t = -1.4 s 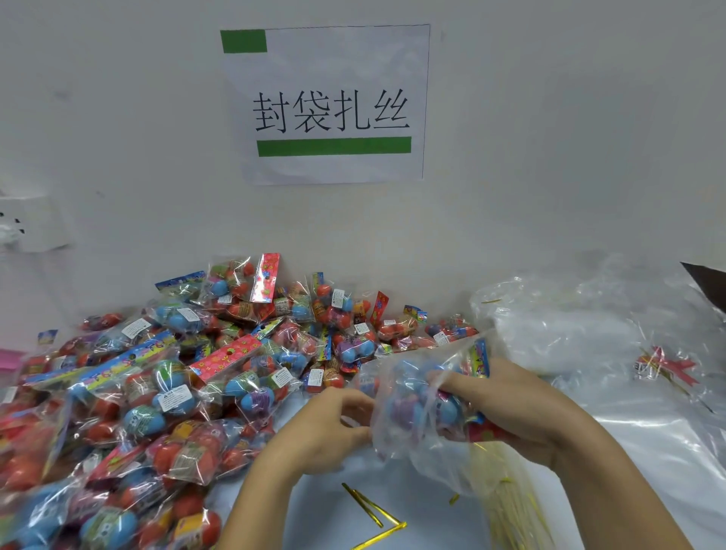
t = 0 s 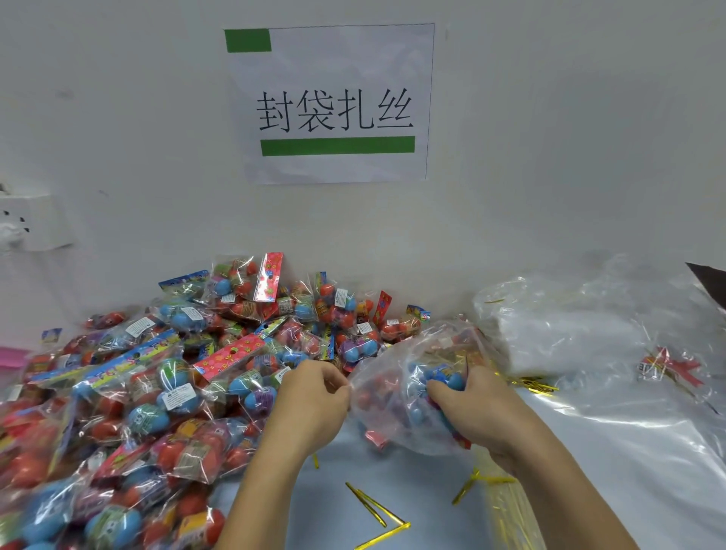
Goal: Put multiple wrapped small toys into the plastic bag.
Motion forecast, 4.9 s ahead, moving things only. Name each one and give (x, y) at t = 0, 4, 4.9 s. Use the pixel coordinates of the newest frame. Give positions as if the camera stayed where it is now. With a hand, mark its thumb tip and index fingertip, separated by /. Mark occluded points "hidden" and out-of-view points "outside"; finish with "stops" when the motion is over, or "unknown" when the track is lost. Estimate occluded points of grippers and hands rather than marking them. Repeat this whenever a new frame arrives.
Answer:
clear plastic bag: (414, 391) (482, 422) (405, 383)
bunch of wrapped toy egg packets: (429, 397) hidden (398, 385)
left hand: (342, 386)/(353, 398) (486, 348)/(491, 365) (345, 290)/(351, 313)
right hand: (430, 387)/(442, 404) (446, 373)/(446, 387) (420, 393)/(447, 360)

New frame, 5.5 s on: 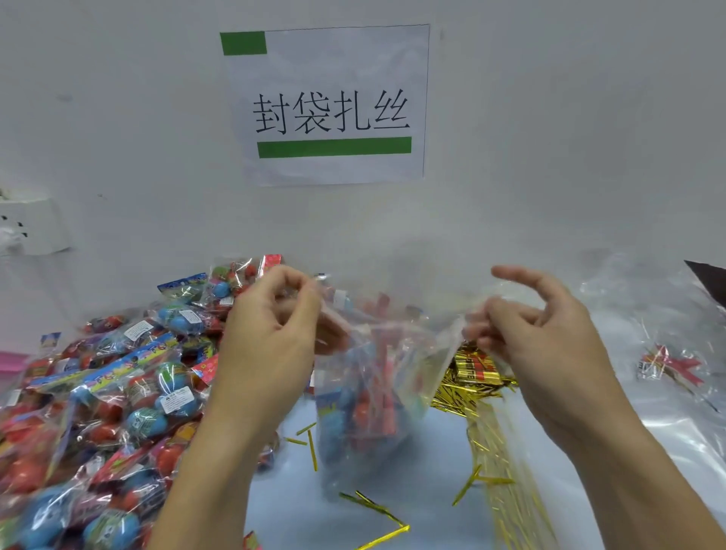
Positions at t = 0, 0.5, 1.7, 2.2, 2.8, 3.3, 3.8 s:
clear plastic bag: (380, 391) (378, 395) (392, 369) (395, 382) (384, 383) stops
bunch of wrapped toy egg packets: (369, 408) (375, 426) (390, 403) (392, 410) (382, 410) stops
left hand: (314, 284)/(322, 304) (295, 289)/(303, 306) (341, 388)/(352, 387) (346, 403)/(355, 402) (333, 407)/(344, 414) (339, 371)/(348, 380) (333, 343)/(387, 265)
right hand: (488, 302)/(486, 269) (431, 411)/(420, 360) (451, 358)/(434, 357) (451, 373)/(436, 378) (447, 371)/(439, 375) (450, 371)/(443, 374) (433, 351)/(405, 271)

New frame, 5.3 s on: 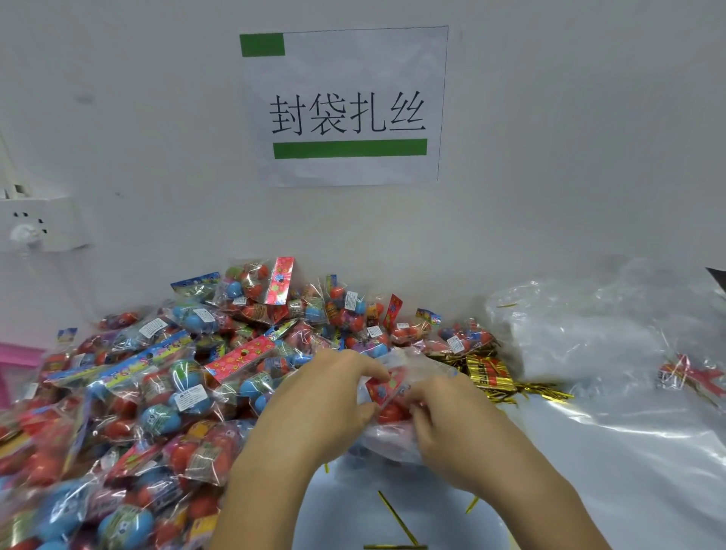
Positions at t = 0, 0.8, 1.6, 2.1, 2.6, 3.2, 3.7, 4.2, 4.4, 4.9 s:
clear plastic bag: (397, 414) (407, 413) (423, 406) (430, 405) (436, 411) (431, 410) (419, 402) stops
bunch of wrapped toy egg packets: (391, 403) (405, 407) (421, 401) (427, 399) (436, 406) (429, 407) (419, 416) stops
left hand: (383, 396)/(397, 361) (396, 390)/(411, 362) (405, 374)/(399, 390) (402, 364)/(399, 378) (417, 381)/(410, 388) (407, 367)/(397, 379) (380, 336)/(388, 335) (383, 358)/(398, 353) (377, 360)/(392, 353) (406, 370)/(403, 377)
right hand: (415, 403)/(407, 428) (417, 410)/(426, 420) (436, 381)/(427, 408) (468, 406)/(452, 418) (458, 428)/(423, 383) (453, 391)/(446, 397) (445, 366)/(424, 365) (433, 418)/(389, 352) (437, 406)/(400, 374) (459, 382)/(441, 384)

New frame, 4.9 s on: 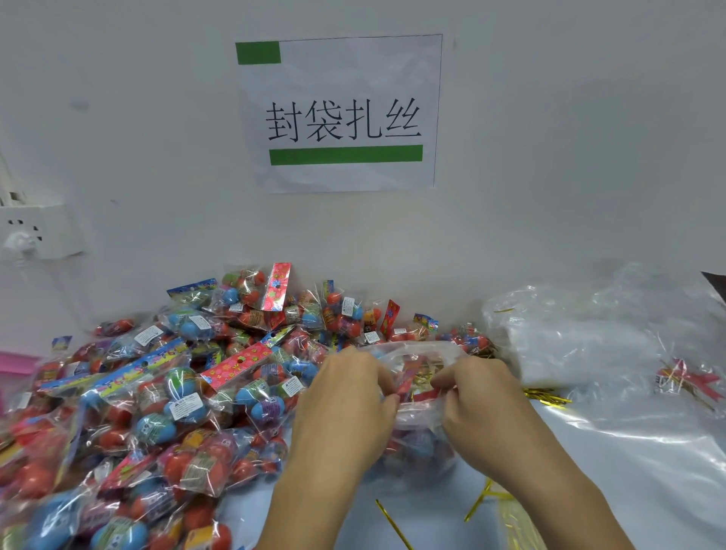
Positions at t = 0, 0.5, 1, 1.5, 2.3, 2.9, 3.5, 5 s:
clear plastic bag: (416, 414) (404, 406) (399, 414) (394, 413) (395, 415) (392, 409) (386, 407) (381, 397)
bunch of wrapped toy egg packets: (415, 425) (402, 425) (400, 422) (394, 417) (394, 419) (389, 413) (384, 412) (377, 423)
left hand: (403, 377)/(400, 384) (345, 338)/(362, 328) (339, 411)/(374, 393) (333, 385)/(345, 375) (349, 389)/(342, 387) (331, 400)/(336, 406) (324, 390)/(321, 398) (395, 370)/(379, 357)
right hand: (456, 389)/(438, 391) (447, 362)/(418, 362) (431, 401)/(376, 358) (427, 404)/(384, 380) (426, 403)/(383, 376) (428, 392)/(389, 367) (425, 374)/(384, 355) (389, 400)/(406, 348)

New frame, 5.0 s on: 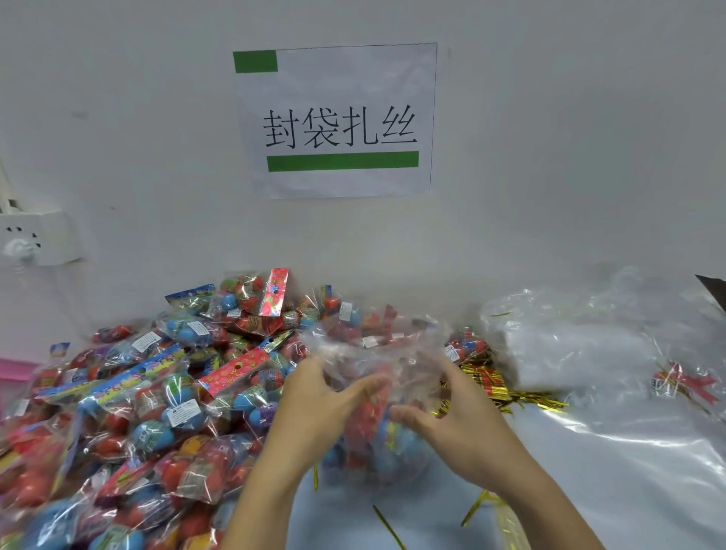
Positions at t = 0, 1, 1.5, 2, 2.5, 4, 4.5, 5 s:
clear plastic bag: (378, 403) (376, 421) (398, 442) (416, 405) (438, 394) (404, 401) (408, 414) (404, 408)
bunch of wrapped toy egg packets: (374, 429) (375, 448) (397, 473) (414, 430) (433, 416) (405, 421) (408, 458) (405, 447)
left hand: (391, 376)/(375, 363) (363, 338)/(375, 350) (389, 331)/(416, 330) (401, 483)/(391, 376) (490, 474)/(440, 321) (414, 370)/(416, 364) unknown
right hand: (386, 405)/(402, 354) (398, 352)/(381, 347) (375, 379)/(368, 372) (418, 331)/(422, 357) (434, 314)/(423, 327) (377, 451)/(369, 397) (378, 458)/(374, 419) (391, 389)/(404, 403)

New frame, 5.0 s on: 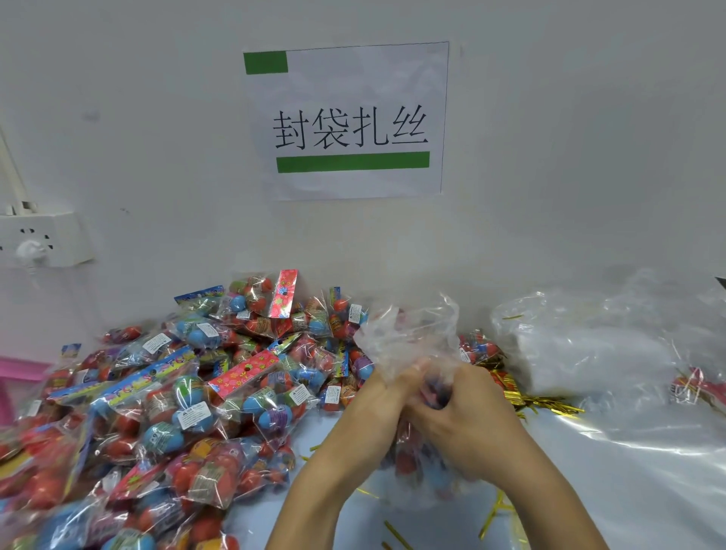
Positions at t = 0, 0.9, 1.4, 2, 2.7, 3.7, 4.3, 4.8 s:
clear plastic bag: (417, 414) (451, 393) (425, 420) (452, 397) (426, 394) (452, 398) (440, 428) (440, 460)
bunch of wrapped toy egg packets: (420, 454) (448, 405) (424, 425) (450, 401) (424, 398) (449, 398) (439, 447) (440, 492)
left hand: (418, 362)/(432, 395) (414, 445)/(396, 358) (401, 369)/(435, 377) (437, 424)/(428, 380) (413, 363)/(427, 362) (473, 466)/(447, 360) (414, 379)/(453, 406) (441, 389)/(445, 353)
right hand: (405, 394)/(418, 409) (474, 337)/(474, 383) (441, 356)/(419, 372) (485, 358)/(453, 347) (454, 360)/(444, 378) (481, 355)/(453, 353) (440, 368)/(435, 355) (421, 413)/(406, 421)

